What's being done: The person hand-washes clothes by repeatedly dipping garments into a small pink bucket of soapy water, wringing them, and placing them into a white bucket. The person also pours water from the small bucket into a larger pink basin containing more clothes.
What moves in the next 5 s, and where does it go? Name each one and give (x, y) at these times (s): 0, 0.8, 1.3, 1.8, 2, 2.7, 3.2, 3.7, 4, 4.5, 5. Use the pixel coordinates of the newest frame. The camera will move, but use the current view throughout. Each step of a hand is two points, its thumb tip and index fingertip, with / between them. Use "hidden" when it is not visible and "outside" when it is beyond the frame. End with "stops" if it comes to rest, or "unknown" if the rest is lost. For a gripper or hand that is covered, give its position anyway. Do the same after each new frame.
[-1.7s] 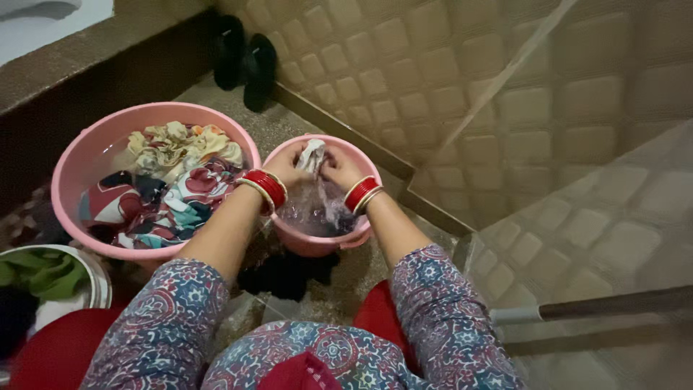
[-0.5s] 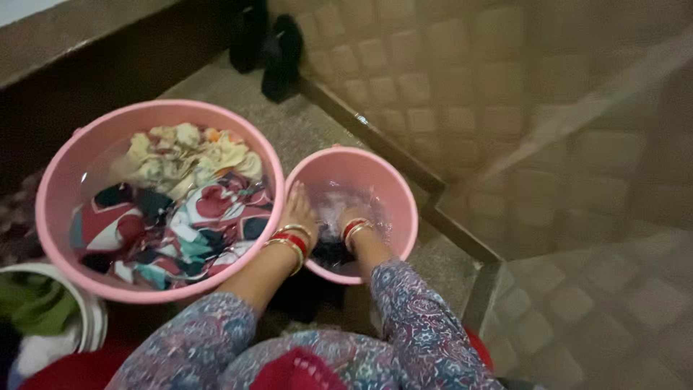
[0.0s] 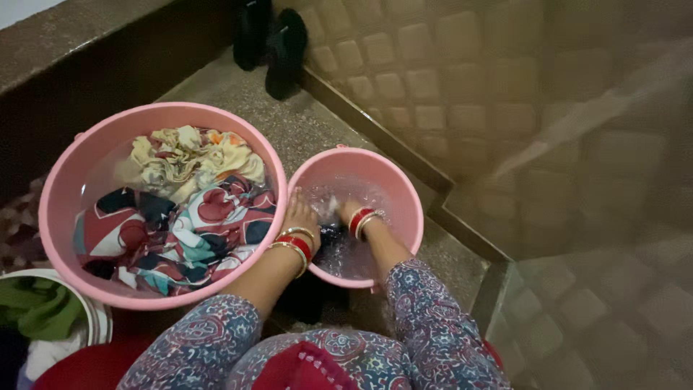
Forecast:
small white cloth: (329, 206) (370, 229) (363, 266) (261, 275) (218, 279) (55, 293) outside outside stops
dark navy garment with maroon trim: (331, 235) (331, 235) (331, 235) (331, 235) (331, 235) (331, 235) (331, 235) (331, 235) (350, 242) (339, 238) (338, 251)
left hand: (314, 227)/(311, 205) (349, 203)/(359, 198) (376, 261)/(381, 240) (325, 301)/(323, 301) (321, 284)/(327, 275) (99, 279)/(71, 256) outside (274, 266)/(267, 234) (301, 266)/(312, 243) (303, 271)/(315, 252) (326, 263)/(311, 201)
right hand: (332, 201)/(332, 209) (377, 187)/(364, 196) (351, 209)/(350, 202) (315, 290)/(309, 272) (307, 272)/(305, 263) (219, 273)/(209, 246) (227, 250)/(226, 240) (368, 177)/(368, 174) (352, 233)/(370, 207) (358, 248)/(354, 233) (349, 210)/(350, 203)

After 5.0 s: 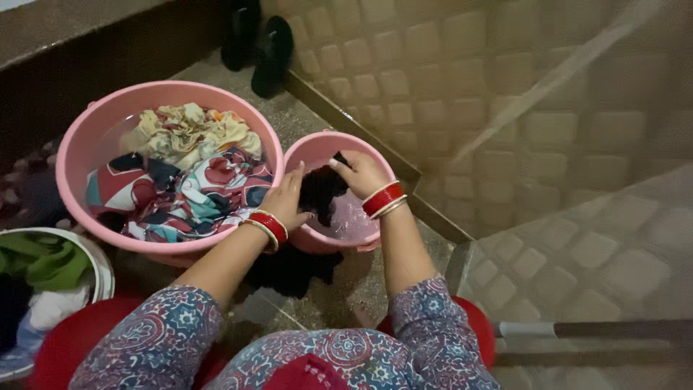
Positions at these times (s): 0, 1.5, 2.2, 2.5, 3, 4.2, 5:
dark navy garment with maroon trim: (322, 190) (337, 196) (325, 206) (347, 220) (319, 207) (322, 191) (300, 195)
left hand: (309, 216)/(298, 159) (277, 170)/(265, 126) (321, 197)/(324, 191) (326, 216)/(338, 224) (320, 222)/(278, 180) (316, 220)/(325, 192) (304, 188)/(291, 148)
right hand: (331, 164)/(332, 162) (336, 203)/(332, 169) (305, 185)/(309, 148) (354, 202)/(312, 147) (293, 185)/(299, 186) (304, 194)/(308, 175) (331, 146)/(309, 144)

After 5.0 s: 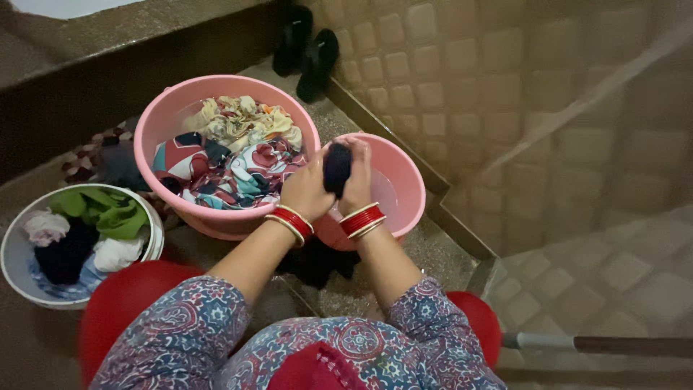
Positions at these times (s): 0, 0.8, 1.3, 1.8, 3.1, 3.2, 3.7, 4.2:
dark navy garment with maroon trim: (337, 168) (310, 154) (205, 103) (11, 245) hidden hidden hidden hidden
left hand: (331, 185)/(324, 146) (317, 173)/(285, 137) (240, 121)/(183, 95) (68, 242)/outside (337, 228)/(336, 191) (342, 237)/(322, 208) (349, 248)/(341, 213) (344, 244)/(324, 224)
right hand: (361, 145)/(340, 143) (308, 175)/(286, 174) (255, 163)/(248, 168) (225, 214)/(229, 194) (351, 185)/(369, 171) (350, 207)/(365, 189) (337, 234)/(347, 225) (326, 195)/(326, 203)

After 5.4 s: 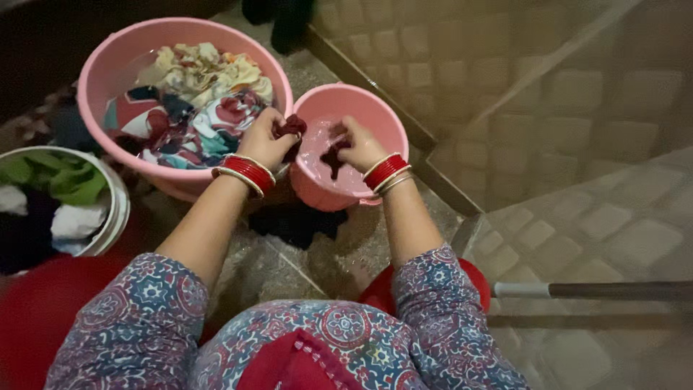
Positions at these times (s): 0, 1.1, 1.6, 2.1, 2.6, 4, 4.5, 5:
small maroon sock: (291, 132) (286, 173) hidden hidden hidden hidden hidden hidden
small maroon sock: (335, 156) (290, 179) hidden hidden hidden hidden hidden hidden
bunch of black socks: (297, 224) (297, 224) (297, 224) (297, 224) (297, 224) (312, 243) (404, 237) (379, 145)
left hand: (294, 139)/(282, 132) (283, 161)/(293, 155) (277, 156)/(295, 148) (208, 165)/(216, 158) (61, 173)/(22, 186) (322, 205)/(319, 198) (313, 194)/(309, 188) (342, 169)/(333, 166)
right hand: (339, 154)/(332, 132) (289, 161)/(283, 153) (270, 176)/(273, 175) (202, 171)/(202, 167) (206, 153)/(210, 151) (323, 254)/(316, 235) (416, 240)/(409, 223) (396, 158)/(404, 130)

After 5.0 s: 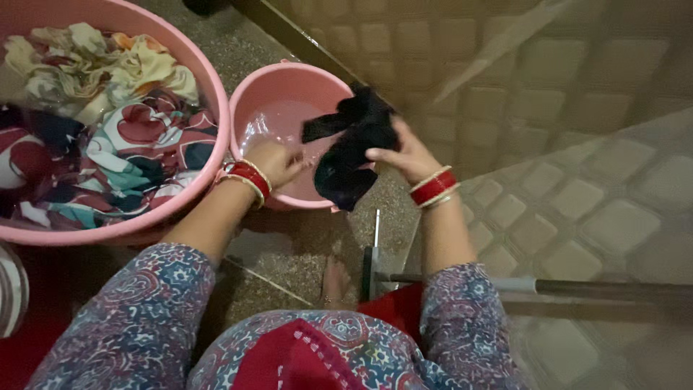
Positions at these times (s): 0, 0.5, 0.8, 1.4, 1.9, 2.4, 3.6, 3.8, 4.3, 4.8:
bunch of black socks: (353, 144) (303, 162) (303, 162) (303, 162) (289, 173) (280, 187) (357, 168) (340, 174) (263, 149) (254, 142)
left hand: (310, 166)/(298, 162) (324, 112)/(330, 127) (296, 193)/(278, 186) (298, 227)/(277, 218) (280, 219)/(278, 211) (278, 207)/(276, 195) (324, 158)/(314, 122) (327, 139)/(321, 117) (265, 114)/(252, 107) (239, 105)/(232, 81)
right hand: (373, 153)/(379, 116) (302, 223)/(309, 200) (316, 209)/(313, 205) (305, 242)/(323, 234) (301, 201)/(280, 170) (300, 215)/(290, 197) (370, 121)/(369, 116) (334, 121)/(334, 109) (307, 230)/(304, 174) (309, 203)/(300, 189)

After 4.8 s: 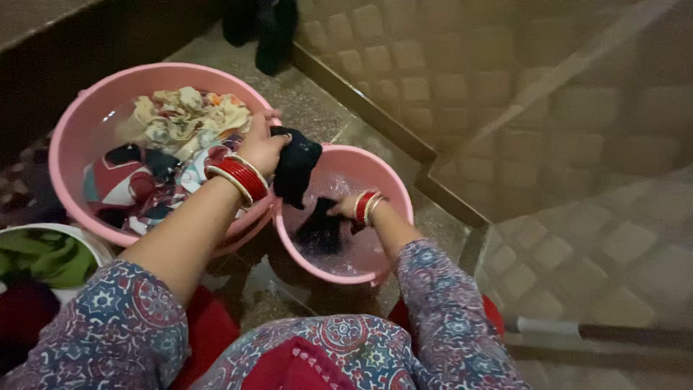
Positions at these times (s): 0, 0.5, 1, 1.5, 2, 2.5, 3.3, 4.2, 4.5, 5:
bunch of black socks: (295, 166) (314, 191) (313, 192) (295, 172) (299, 162) (304, 173) (288, 167) (348, 185) (366, 187) (340, 187)
left hand: (284, 138)/(281, 120) (315, 169)/(326, 155) (309, 172)/(321, 151) (295, 154)/(304, 130) (295, 157)/(313, 137) (302, 155)/(318, 142) (281, 164)/(300, 147) (347, 201)/(343, 166) (373, 208)/(360, 179) (322, 152)/(328, 164)
right hand: (338, 225)/(331, 213) (394, 134)/(378, 153) (381, 156)/(390, 152) (336, 241)/(343, 237) (323, 212)/(321, 216) (369, 174)/(358, 155) (299, 222)/(299, 216) (367, 174)/(364, 161) (367, 154)/(375, 157) (395, 172)/(402, 154)

